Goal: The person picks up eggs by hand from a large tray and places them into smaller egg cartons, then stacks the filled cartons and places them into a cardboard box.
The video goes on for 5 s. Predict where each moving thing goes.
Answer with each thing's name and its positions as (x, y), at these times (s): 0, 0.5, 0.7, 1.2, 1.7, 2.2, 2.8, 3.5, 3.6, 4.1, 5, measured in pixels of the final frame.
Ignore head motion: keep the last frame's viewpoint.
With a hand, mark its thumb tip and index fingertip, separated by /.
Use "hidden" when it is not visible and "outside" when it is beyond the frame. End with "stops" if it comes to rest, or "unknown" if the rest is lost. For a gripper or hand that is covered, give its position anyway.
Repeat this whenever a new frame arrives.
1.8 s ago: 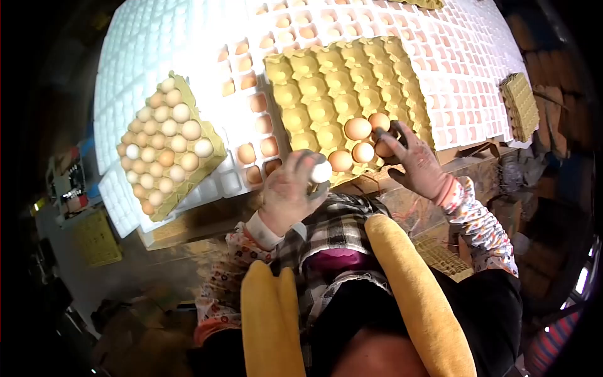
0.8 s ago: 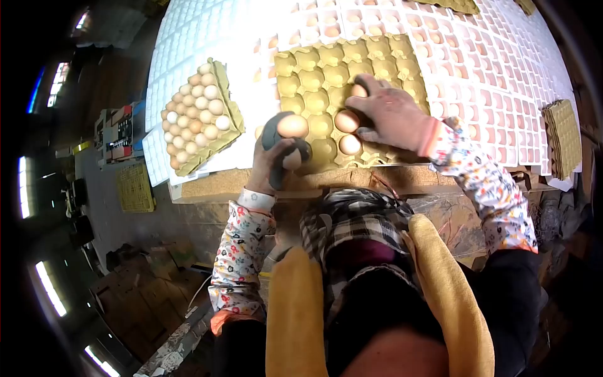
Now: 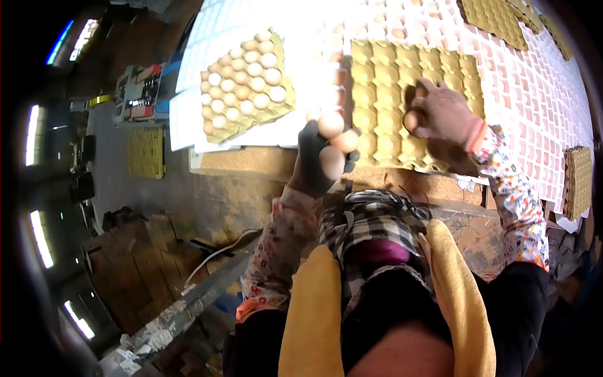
yellow pulp egg tray: (416, 104) (416, 104) (416, 104) (416, 104) (415, 108) (455, 113) (588, 179) stops
yellow pulp egg tray: hidden hidden hidden hidden hidden hidden (424, 107) (416, 106) (416, 104) (525, 145) (522, 148)
pale cracked egg: hidden hidden hidden hidden hidden hidden (435, 101) (437, 97) (439, 96) (523, 133) (526, 136)
handful of brown eggs: (335, 143) (281, 124) hidden hidden hidden hidden hidden hidden hidden hidden hidden
handful of brown eggs: (415, 115) (306, 89) (326, 56) hidden hidden hidden hidden hidden hidden hidden hidden
handful of brown eggs: hidden hidden hidden hidden hidden hidden hidden hidden hidden (509, 158) (523, 158)
left hand: (330, 123)/(344, 130) (279, 127)/(275, 108) (291, 51)/(289, 44) (291, 6)/(290, 4) (318, 26)/(317, 15) (365, 61)/(355, 42) (424, 123)/(409, 95) (370, 88)/(371, 91) (373, 93)/(371, 95) (501, 135)/(491, 122) (518, 175)/(519, 159)
right hand: (422, 127)/(418, 109) (314, 96)/(302, 83) (313, 54)/(317, 47) (285, 35)/(289, 31) (476, 131)/(490, 134) (523, 154)/(515, 152) (578, 171)/(577, 173) (468, 120)/(464, 115) (470, 115)/(465, 113) (551, 167)/(549, 156) (535, 180)/(536, 170)

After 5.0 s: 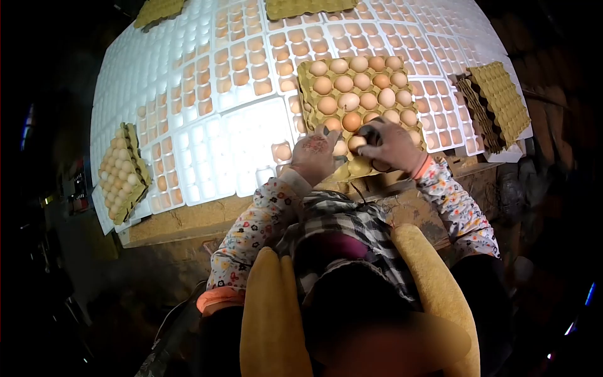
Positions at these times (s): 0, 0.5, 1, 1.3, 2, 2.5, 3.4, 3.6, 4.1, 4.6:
handful of brown eggs: (339, 130) (330, 121) (249, 174) (242, 173) hidden hidden hidden hidden hidden hidden
handful of brown eggs: (358, 143) (354, 120) (273, 166) (260, 165) hidden hidden hidden hidden hidden hidden
handful of brown eggs: hidden hidden hidden hidden (302, 75) (305, 74) (309, 109) (271, 149) (218, 91) (237, 95)
handful of brown eggs: hidden hidden hidden hidden (337, 72) (345, 72) (357, 61) (339, 56) (273, 104) (264, 86)
left hand: (338, 153)/(333, 134) (332, 129)/(325, 115) (250, 183)/(250, 167) (233, 190)/(242, 174) (289, 104)/(284, 83) (315, 68)/(304, 58) (320, 106)/(321, 104) (265, 140)/(269, 137) (229, 92)/(225, 86) (242, 105)/(243, 94)
right hand: (368, 146)/(369, 132) (365, 134)/(357, 112) (281, 177)/(269, 157) (270, 175)/(254, 164) (356, 81)/(358, 72) (347, 70)/(344, 64) (364, 68)/(355, 54) (343, 66)/(339, 55) (269, 101)/(264, 94) (269, 94)/(273, 77)

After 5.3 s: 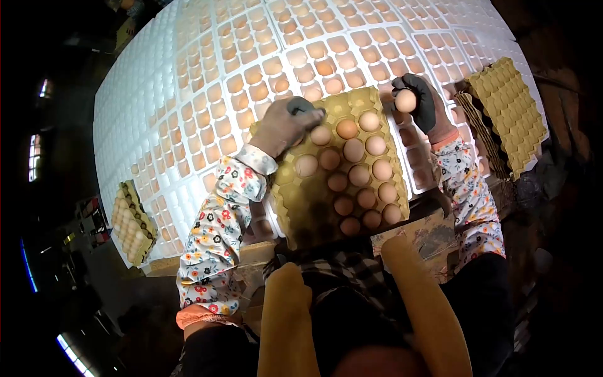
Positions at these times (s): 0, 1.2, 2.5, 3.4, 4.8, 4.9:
handful of brown eggs: (316, 132) (193, 222) hidden hidden hidden hidden
handful of brown eggs: (405, 101) (205, 223) hidden hidden hidden hidden
handful of brown eggs: hidden hidden (318, 160) (333, 190) (195, 240) (188, 242)
handful of brown eggs: hidden hidden (363, 190) (383, 187) (194, 246) (190, 240)
left hand: (319, 123)/(312, 114) (181, 216)/(194, 214) (300, 163)/(297, 139) (340, 197)/(341, 179) (198, 247)/(197, 232) (189, 240)/(187, 226)
right hand: (398, 91)/(392, 82) (232, 198)/(235, 190) (367, 154)/(371, 137) (387, 183)/(381, 161) (207, 251)/(199, 236) (200, 240)/(199, 227)

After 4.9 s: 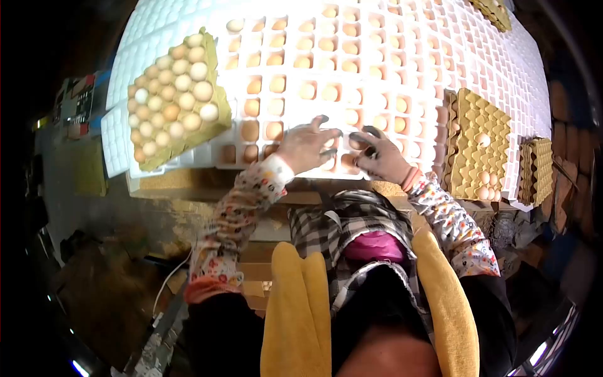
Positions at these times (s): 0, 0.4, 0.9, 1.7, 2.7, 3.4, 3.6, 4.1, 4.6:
handful of brown eggs: hidden hidden (497, 188) (501, 175) (344, 183) (276, 3) hidden hidden hidden
pair of brown eggs: hidden hidden (498, 196) (516, 200) (453, 195) (326, 31) (304, 7) hidden hidden
left hand: (328, 150)/(332, 131) (325, 125)/(326, 104) (488, 190)/(493, 178) (503, 189)/(505, 173) (354, 189)/(349, 166) (291, 9)/(284, 0) outside (250, 16)/(229, 12) (448, 159)/(442, 133)
right hand: (361, 156)/(355, 140) (337, 121)/(339, 104) (501, 208)/(511, 192) (521, 196)/(514, 190) (468, 183)/(453, 174) (328, 26)/(325, 25) (297, 10)/outside (449, 146)/(460, 135) (502, 172)/(514, 166)

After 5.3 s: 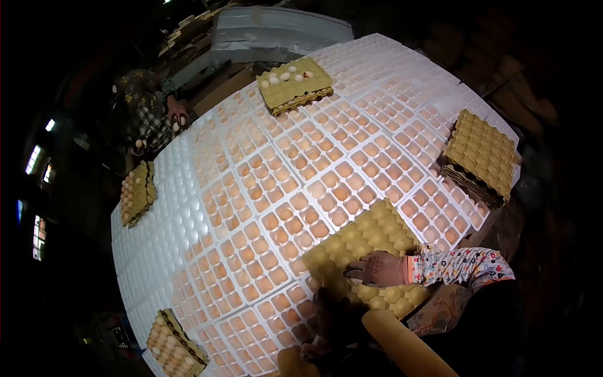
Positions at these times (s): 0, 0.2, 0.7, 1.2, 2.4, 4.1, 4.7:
yellow pulp egg tray: (367, 264) (370, 264) (357, 251) (371, 263) (482, 154) stops
yellow pulp tray of brown eggs: hidden hidden hidden hidden (373, 273) (245, 335) (245, 335)
pale cracked egg: (358, 272) (359, 271) (298, 113) (286, 82) hidden hidden hidden
handful of pale eggs: hidden hidden hidden hidden hidden (174, 371) (168, 355)
left hand: (346, 300)/(325, 288) (343, 303)/(326, 290) (337, 291)/(313, 282) (335, 297)/(313, 289) (357, 302)/(339, 292) (161, 376)/(158, 370) (165, 370)/(156, 359)
right hand: (364, 285)/(349, 275) (366, 271)/(354, 258) (288, 122)/(296, 108) (414, 235)/(420, 214) (407, 248)/(403, 244) (155, 376)/(155, 369) (148, 374)/(149, 369)

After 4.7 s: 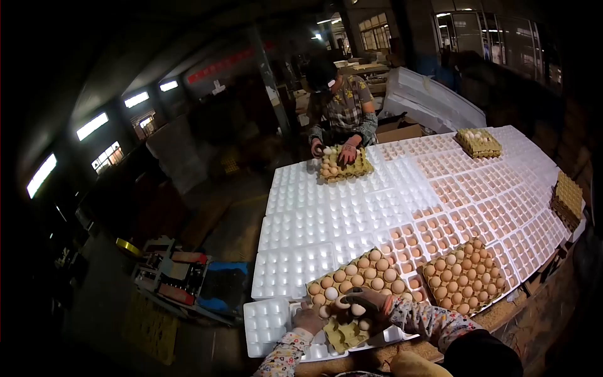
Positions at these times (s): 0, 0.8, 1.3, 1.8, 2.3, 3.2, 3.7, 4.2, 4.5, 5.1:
handful of pale eggs: (323, 311) (278, 337) (285, 334) stops
handful of pale eggs: (352, 306) (303, 346) (305, 338) (305, 338) (305, 338) (305, 338) (305, 338) (305, 338) (305, 338) hidden
handful of pale eggs: hidden hidden (298, 287) (299, 293) (322, 271) (247, 343) (253, 336) (260, 330) stops
handful of pale eggs: hidden hidden (309, 283) (336, 280) (344, 257) (284, 344) (262, 323) (271, 331) stops
handful of pale eggs: hidden hidden hidden hidden hidden hidden hidden (365, 320) (358, 309) (344, 297)
handful of brown eggs: hidden hidden hidden hidden hidden hidden hidden (375, 306) (385, 297) (368, 301)
left hand: (328, 321)/(317, 306) (279, 350)/(283, 340) (290, 315)/(285, 302) (303, 289)/(302, 285) (336, 281)/(330, 267) (252, 354)/(251, 340) (259, 320)/(255, 311) (372, 329)/(366, 313) (361, 315)/(349, 304) (349, 301)/(337, 292)
right hand: (345, 309)/(340, 305) (300, 355)/(293, 343) (296, 307)/(297, 294) (333, 277)/(331, 271) (343, 261)/(340, 259) (285, 351)/(275, 335) (256, 316)/(259, 312) (377, 318)/(369, 308) (385, 298)/(379, 291) (371, 304)/(366, 297)

